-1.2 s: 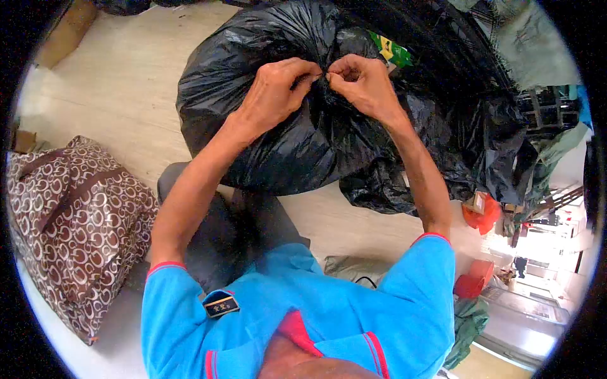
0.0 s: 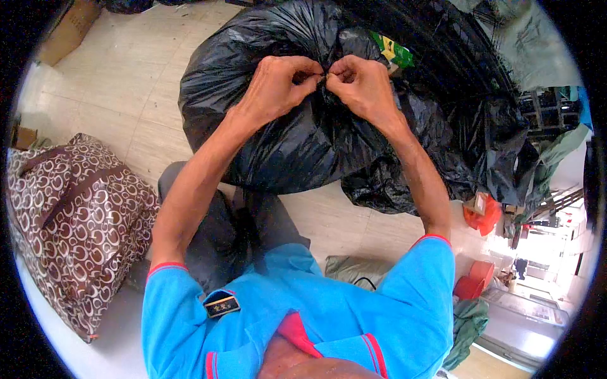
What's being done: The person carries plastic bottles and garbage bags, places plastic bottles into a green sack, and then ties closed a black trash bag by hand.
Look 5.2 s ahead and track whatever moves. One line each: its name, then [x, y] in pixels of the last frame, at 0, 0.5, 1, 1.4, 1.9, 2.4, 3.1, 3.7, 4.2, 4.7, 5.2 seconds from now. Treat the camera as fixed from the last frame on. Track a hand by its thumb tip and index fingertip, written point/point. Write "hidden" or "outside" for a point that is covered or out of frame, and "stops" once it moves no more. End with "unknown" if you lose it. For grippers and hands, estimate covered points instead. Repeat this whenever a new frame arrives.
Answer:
large full black trash bag: [290, 98] [291, 98] [291, 97] [289, 97] [316, 92] [314, 112] [315, 110] [293, 93] [299, 91] [300, 91] [295, 94]
left hand: [316, 78]/[317, 70] [319, 79]/[320, 69] [319, 79]/[321, 59] [319, 79]/[319, 67] [323, 83]/[321, 62] [308, 73]/[308, 53] [299, 72]/[302, 54] [310, 75]/[312, 58] [316, 68]/[321, 55] [321, 68]/[322, 59] [314, 70]/[318, 63]
right hand: [329, 77]/[334, 74] [330, 78]/[334, 74] [329, 76]/[334, 72] [327, 78]/[331, 71] [323, 86]/[325, 75] [317, 81]/[326, 77] [320, 78]/[317, 74] [324, 74]/[323, 70] [336, 69]/[334, 70] [338, 66]/[335, 71] [332, 69]/[329, 72]

